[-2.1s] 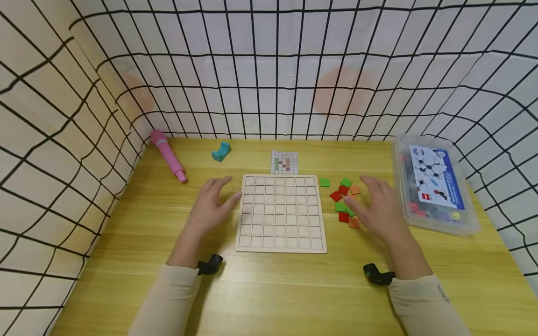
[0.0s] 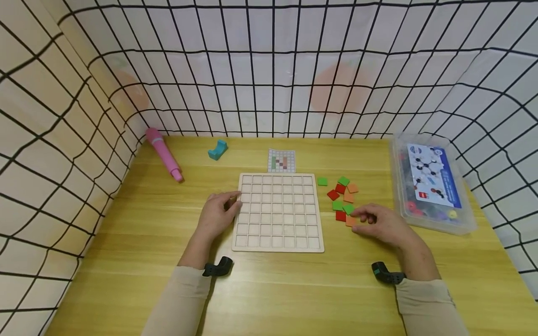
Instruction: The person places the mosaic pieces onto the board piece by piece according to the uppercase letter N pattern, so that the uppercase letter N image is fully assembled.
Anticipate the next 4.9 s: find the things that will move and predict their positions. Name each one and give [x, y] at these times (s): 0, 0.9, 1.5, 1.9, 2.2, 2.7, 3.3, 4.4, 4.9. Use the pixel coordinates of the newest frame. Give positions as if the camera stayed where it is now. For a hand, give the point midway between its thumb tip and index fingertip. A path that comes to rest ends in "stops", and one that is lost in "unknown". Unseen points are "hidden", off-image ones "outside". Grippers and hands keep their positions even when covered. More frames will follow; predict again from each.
orange square mosaic tile: [351, 221] [351, 220] [350, 218] [342, 212] [329, 212] [309, 205] [292, 198] [288, 197] [287, 198]
right hand: [353, 221] [354, 220] [354, 218] [345, 213] [333, 213] [313, 207] [296, 199] [291, 198] [291, 197]

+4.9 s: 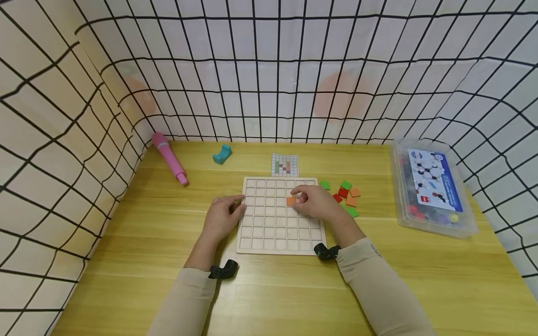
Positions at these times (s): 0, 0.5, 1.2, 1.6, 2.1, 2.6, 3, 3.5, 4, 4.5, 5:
orange square mosaic tile: [351, 201] [351, 201] [351, 201] [351, 201] [350, 201] [350, 201] [350, 201] [350, 200] [349, 200] [340, 197] [323, 199]
right hand: [295, 200] [310, 198] [348, 197] [357, 200] [358, 202] [355, 203] [355, 203] [355, 203] [355, 203] [346, 199] [327, 199]

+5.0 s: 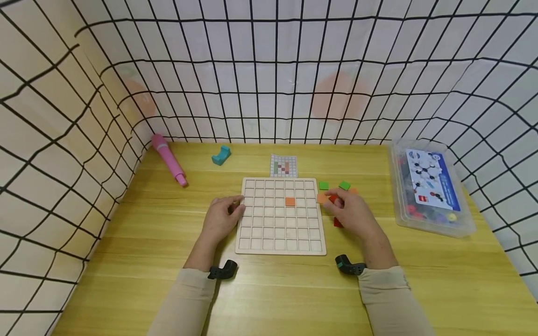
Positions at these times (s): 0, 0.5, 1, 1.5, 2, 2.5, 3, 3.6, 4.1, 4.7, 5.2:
orange square mosaic tile: [322, 199] [306, 204] [293, 210] stops
right hand: [326, 199] [312, 206] [298, 210] [296, 211] [295, 211] [298, 209] [322, 198] [349, 192] [355, 193] stops

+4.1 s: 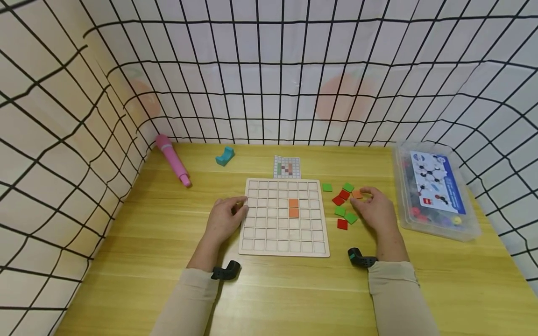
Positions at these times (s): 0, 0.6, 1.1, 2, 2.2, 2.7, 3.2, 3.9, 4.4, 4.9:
orange square mosaic tile: [357, 194] [358, 194] [357, 194] [357, 194] [356, 193] [346, 191] [334, 197] [313, 209] [301, 219] [295, 222]
right hand: [358, 195] [360, 195] [360, 196] [361, 195] [360, 194] [350, 192] [338, 198] [317, 211] [304, 220] [299, 222]

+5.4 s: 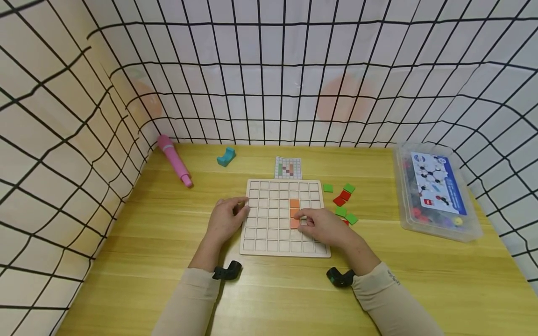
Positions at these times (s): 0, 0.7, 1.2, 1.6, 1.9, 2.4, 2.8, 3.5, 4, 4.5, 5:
red square mosaic tile: [346, 222] [346, 222] [346, 222] [346, 222] [346, 222] [343, 224] [343, 224] [340, 222] [329, 222] [312, 227] [301, 233]
right hand: [298, 223] [302, 222] [325, 219] [340, 221] [346, 224] [346, 225] [345, 225] [343, 223] [333, 225] [316, 231] [304, 235]

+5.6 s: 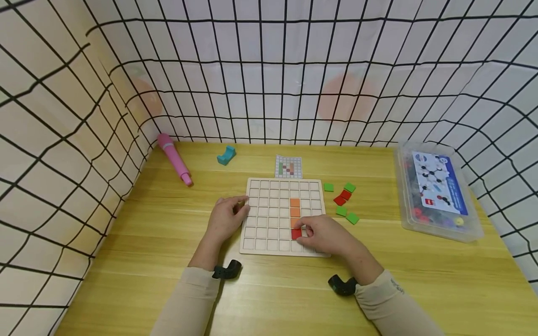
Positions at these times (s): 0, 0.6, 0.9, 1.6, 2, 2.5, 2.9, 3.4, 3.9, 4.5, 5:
right hand: [300, 236] [299, 235] [299, 236] [316, 214] [334, 200] [343, 202] stops

